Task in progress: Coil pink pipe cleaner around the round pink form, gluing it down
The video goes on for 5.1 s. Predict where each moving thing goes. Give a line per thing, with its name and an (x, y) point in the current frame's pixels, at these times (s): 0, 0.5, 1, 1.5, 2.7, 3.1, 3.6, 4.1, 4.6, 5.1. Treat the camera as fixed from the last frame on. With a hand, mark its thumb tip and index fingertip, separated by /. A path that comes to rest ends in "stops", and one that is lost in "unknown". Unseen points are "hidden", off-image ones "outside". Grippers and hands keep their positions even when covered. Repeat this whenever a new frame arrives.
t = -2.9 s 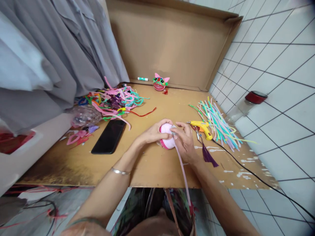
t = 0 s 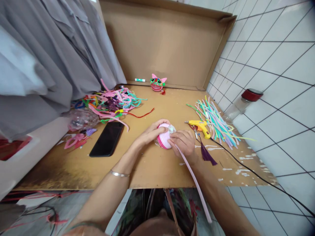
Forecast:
pink pipe cleaner: (194, 178) (193, 177) (193, 176) (193, 175) (188, 172) (185, 170) (181, 173) (179, 175) (174, 177) (174, 176)
right hand: (170, 140)/(169, 142) (170, 139)/(170, 141) (170, 139)/(170, 141) (170, 140)/(169, 140) (162, 148)/(168, 122) (161, 147)/(169, 121) (170, 139)/(174, 118) (179, 123)/(171, 124) (180, 123)/(174, 129) (177, 125)/(173, 131)

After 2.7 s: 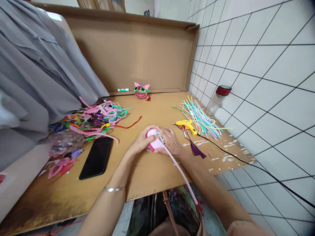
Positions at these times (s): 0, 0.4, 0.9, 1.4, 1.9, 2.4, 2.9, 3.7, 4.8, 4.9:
pink pipe cleaner: (181, 170) (178, 169) (174, 173) (173, 175) (170, 178) (169, 177) (169, 179) (171, 177) stops
right hand: (153, 154)/(156, 128) (153, 153)/(156, 127) (160, 144)/(161, 123) (165, 127)/(159, 129) (167, 127)/(163, 133) (164, 129)/(162, 135) (167, 129)/(159, 130) (162, 132)/(155, 131) stops

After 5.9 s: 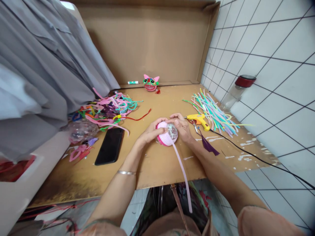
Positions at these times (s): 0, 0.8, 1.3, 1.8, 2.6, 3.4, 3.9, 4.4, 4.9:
pink pipe cleaner: (183, 170) (183, 171) (183, 171) (183, 171) (184, 171) (184, 170) (185, 170) (187, 167) (189, 165)
right hand: (176, 122)/(165, 123) (174, 126)/(164, 125) (176, 121)/(167, 124) (181, 117)/(169, 121) (171, 125)/(163, 127) (172, 123)/(163, 126) (178, 117)/(169, 123) (177, 117)/(168, 124) (182, 114)/(172, 122)

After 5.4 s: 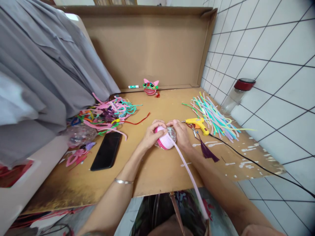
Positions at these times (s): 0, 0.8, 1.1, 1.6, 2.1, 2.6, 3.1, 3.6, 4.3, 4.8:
round pink form: (166, 138) (167, 137) (168, 136) (166, 134) (164, 133) (163, 133) (162, 132) (162, 132) (164, 133) (166, 133)
pink pipe cleaner: (188, 170) (185, 156) (195, 154) (184, 148) (199, 129) (198, 142) (189, 152) (175, 141) (172, 149) (177, 141)
left hand: (166, 131)/(166, 130) (170, 138)/(169, 127) (174, 146)/(169, 126) (169, 142)/(168, 126) (169, 143)/(168, 125) (167, 140)/(167, 124) stops
right hand: (174, 119)/(168, 127) (175, 119)/(169, 127) (173, 123)/(168, 127) (174, 129)/(172, 121) (169, 130)/(167, 130) (170, 131)/(167, 131) (169, 132)/(166, 131) (170, 133)/(165, 128) (169, 129)/(165, 128) (173, 221)/(159, 228)

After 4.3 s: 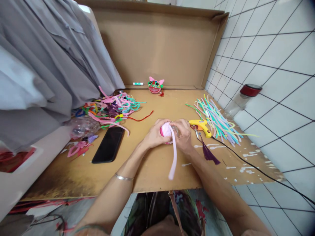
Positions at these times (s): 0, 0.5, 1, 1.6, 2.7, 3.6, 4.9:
pink pipe cleaner: (175, 148) (180, 141) (173, 143) (154, 116) (183, 135) (162, 97) (150, 106)
yellow hot glue gun: (201, 125) (201, 125) (201, 125) (201, 125) (201, 125) (199, 123) (190, 114)
right hand: (173, 128)/(169, 127) (174, 219)/(161, 224) (166, 193)/(158, 189) (168, 225)/(165, 217) (169, 126)/(166, 126) (191, 121)/(194, 116) (190, 123)/(195, 116)

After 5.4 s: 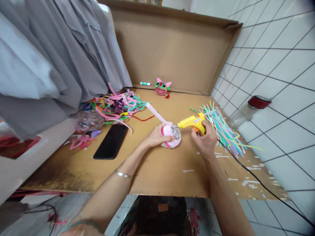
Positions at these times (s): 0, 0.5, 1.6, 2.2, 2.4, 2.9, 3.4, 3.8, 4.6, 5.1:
pink pipe cleaner: (157, 114) (167, 114) (155, 110) (156, 115) (156, 112) (157, 114) (155, 117) (156, 116) (169, 113) (204, 132)
yellow hot glue gun: (193, 122) (192, 122) (192, 123) (193, 122) (192, 122) (192, 122) (192, 122) (198, 121) (196, 130) (196, 130)
right hand: (194, 129)/(199, 122) (193, 129)/(198, 123) (194, 130)/(197, 124) (194, 130)/(198, 123) (194, 130)/(197, 123) (195, 130)/(197, 123) (195, 130)/(197, 123) (196, 128)/(201, 124) (186, 129)/(193, 116) (183, 128)/(178, 127)

